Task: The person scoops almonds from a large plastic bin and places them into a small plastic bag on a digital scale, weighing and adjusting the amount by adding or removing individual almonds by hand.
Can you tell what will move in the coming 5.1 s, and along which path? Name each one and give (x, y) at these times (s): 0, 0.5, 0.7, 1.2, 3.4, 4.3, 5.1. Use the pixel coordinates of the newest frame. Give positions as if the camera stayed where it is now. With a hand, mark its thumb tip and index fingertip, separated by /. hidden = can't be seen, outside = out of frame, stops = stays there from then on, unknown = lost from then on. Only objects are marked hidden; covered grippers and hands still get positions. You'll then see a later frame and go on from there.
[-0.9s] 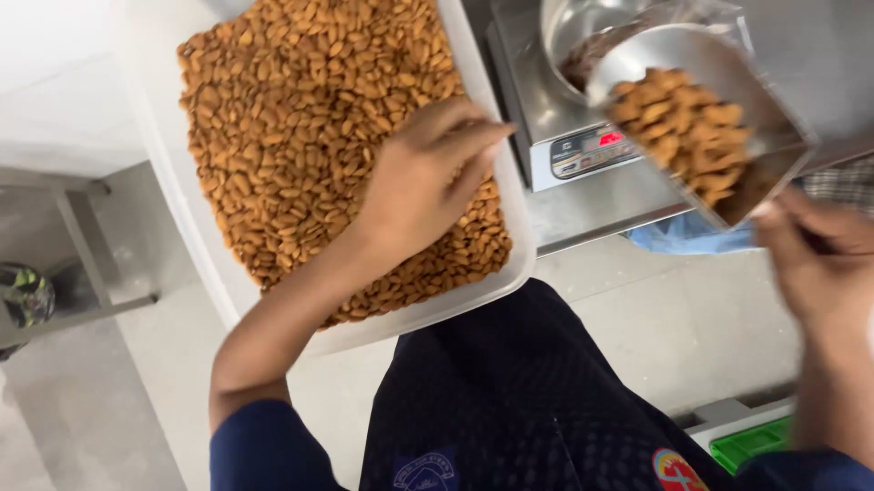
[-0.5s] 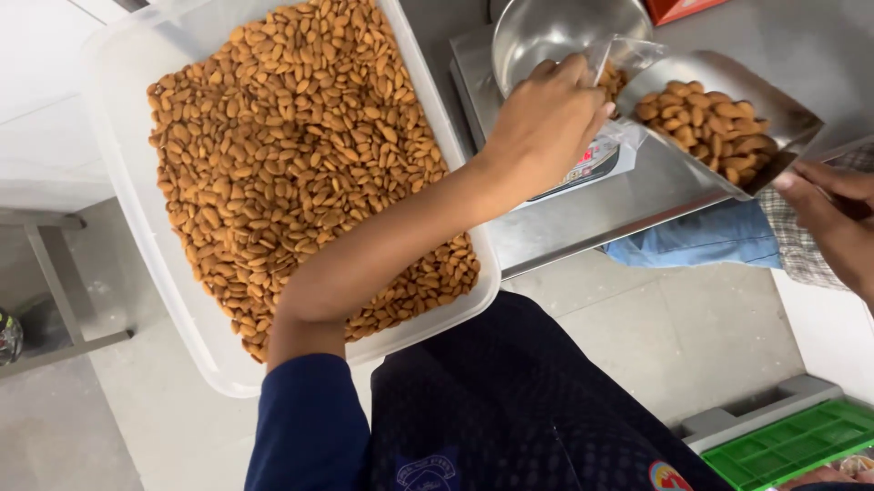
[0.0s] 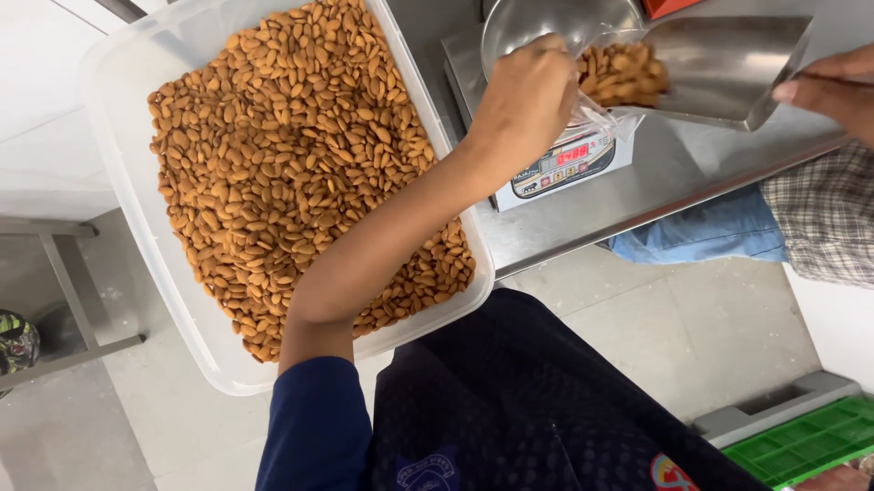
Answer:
metal scoop: (710, 71) (725, 74) (474, 234) (415, 274) (415, 274) (391, 283) (423, 225)
clear plastic bag of almonds: (601, 93) (581, 85) (596, 87) (596, 87) (582, 82) (567, 90) (567, 90)
left hand: (568, 79)/(565, 87) (544, 72)/(549, 66) (441, 34)/(439, 22) (536, 104)/(508, 117) (502, 23)/(469, 51) (237, 312)/(239, 350) (230, 320)/(240, 351)
right hand: (780, 93)/(781, 100) (761, 219)/(761, 202) (554, 276)/(557, 246) (581, 188)/(583, 173) (620, 58)/(655, 29) (463, 305)/(474, 261) (488, 233)/(513, 222)

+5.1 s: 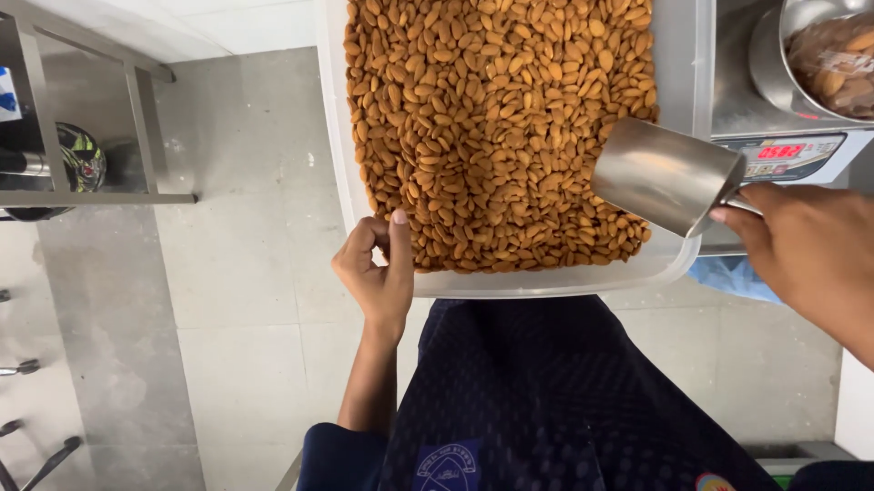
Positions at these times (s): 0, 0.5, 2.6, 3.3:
metal scoop: (669, 177) (714, 187) (750, 180) (720, 185)
left hand: (398, 211)/(395, 248) (548, 131)/(551, 128) unknown
right hand: (719, 210)/(747, 207) (758, 258)/(765, 243) (772, 253)/(790, 232) (747, 250)/(764, 233)

